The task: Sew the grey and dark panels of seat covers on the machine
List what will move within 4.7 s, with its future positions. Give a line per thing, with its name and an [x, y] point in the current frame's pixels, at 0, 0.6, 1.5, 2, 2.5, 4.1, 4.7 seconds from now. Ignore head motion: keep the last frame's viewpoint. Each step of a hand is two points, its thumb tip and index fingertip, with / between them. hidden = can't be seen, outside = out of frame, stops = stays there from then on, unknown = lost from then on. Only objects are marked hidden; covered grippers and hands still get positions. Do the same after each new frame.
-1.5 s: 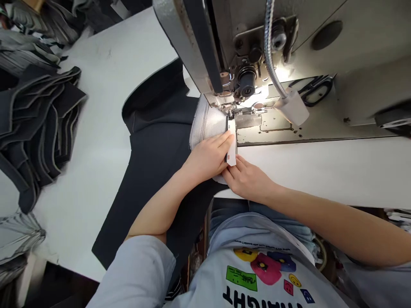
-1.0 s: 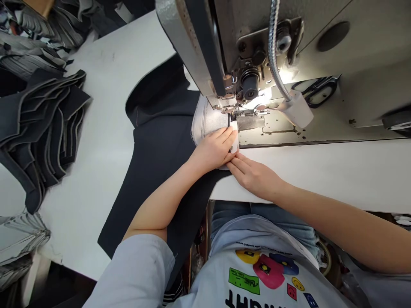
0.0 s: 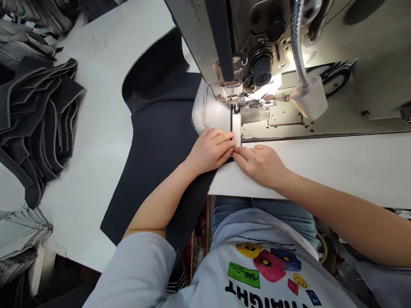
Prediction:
dark seat cover panel: [161, 141] [154, 129] [152, 124] [154, 120] [152, 125] [153, 119] [155, 128]
curved light grey panel: [209, 113] [202, 87] [201, 84] [203, 85] [202, 81] [201, 62] [206, 62]
white label: [237, 129] [237, 119] [235, 119] [235, 119] [236, 119] hidden hidden
left hand: [232, 148]/[235, 144] [232, 123]/[233, 125] [226, 130]/[232, 120] [228, 122]/[228, 127] [227, 122]/[227, 127] [227, 108]/[229, 115] [207, 83]/[202, 78]
right hand: [241, 154]/[237, 159] [241, 147]/[236, 130] [249, 133]/[240, 125] [247, 132]/[238, 125] [247, 133]/[240, 126] [248, 130]/[242, 125] [248, 145]/[241, 140]

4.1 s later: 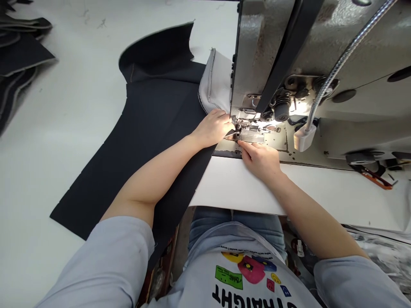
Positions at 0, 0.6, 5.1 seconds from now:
dark seat cover panel: [154, 120] [148, 127] hidden
left hand: [230, 127]/[229, 132] [214, 100]/[208, 94] [174, 157]/[176, 154]
right hand: [245, 149]/[239, 144] [245, 162]/[237, 156] unknown

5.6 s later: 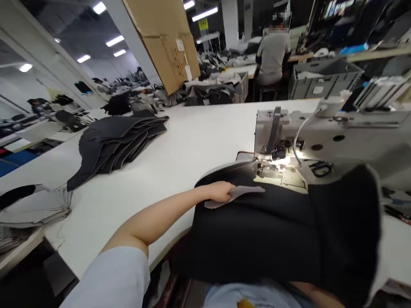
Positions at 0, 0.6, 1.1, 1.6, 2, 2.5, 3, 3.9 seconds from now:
dark seat cover panel: [276, 231] [292, 227] [275, 217] stops
small light grey piece: [238, 192] [235, 200] [217, 193] [222, 192] [223, 190] [225, 189] stops
left hand: [226, 196]/[233, 195] [243, 190]/[234, 198] [243, 189]/[251, 185] [243, 178]/[257, 175] [245, 175]/[258, 175] [247, 173]/[260, 172] [248, 174]/[260, 171] [248, 174]/[258, 174]

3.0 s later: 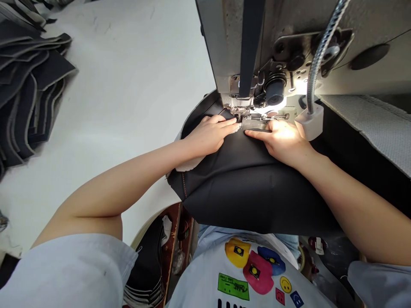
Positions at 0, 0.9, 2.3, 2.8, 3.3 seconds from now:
dark seat cover panel: [254, 185] [253, 186] [244, 180] [175, 194] [144, 142]
small light grey piece: [193, 163] [194, 163] [205, 150] [205, 150] [224, 125]
left hand: [220, 135]/[238, 127] [221, 136]/[236, 132] [209, 226]/[206, 196] [118, 148]/[114, 147] [232, 150]/[216, 150]
right hand: [259, 136]/[250, 132] [259, 136]/[251, 133] [260, 129]/[251, 123] [264, 155]/[240, 151] [224, 165]/[207, 163]

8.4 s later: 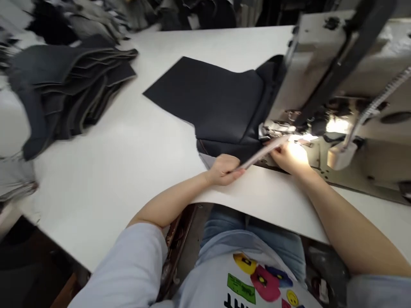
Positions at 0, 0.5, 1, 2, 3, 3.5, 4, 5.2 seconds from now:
dark seat cover panel: [215, 103] [221, 105] [221, 105] [227, 100] [230, 87] [237, 87] [243, 87] [242, 82]
small light grey piece: [263, 131] [264, 136] [265, 141] [266, 138] [266, 142] [268, 144] hidden hidden
left hand: [246, 171]/[228, 174] [249, 174]/[229, 175] [256, 148]/[259, 149] [259, 142]/[255, 149] [259, 138]/[252, 146] [261, 143]/[253, 149] [263, 148]/[258, 155] [256, 139]/[253, 142]

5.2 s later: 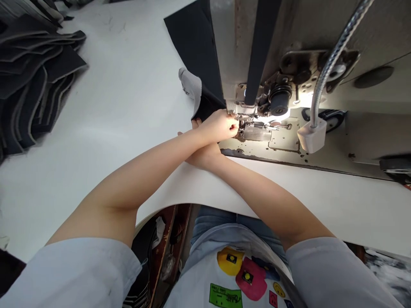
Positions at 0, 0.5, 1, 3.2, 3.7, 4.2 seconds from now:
dark seat cover panel: [199, 56] [202, 50] [201, 51] hidden hidden [126, 117]
long light grey panel: hidden hidden hidden outside outside [409, 162]
right hand: [180, 149]/[179, 135] [182, 148]/[180, 132] [181, 143]/[185, 124] outside unknown

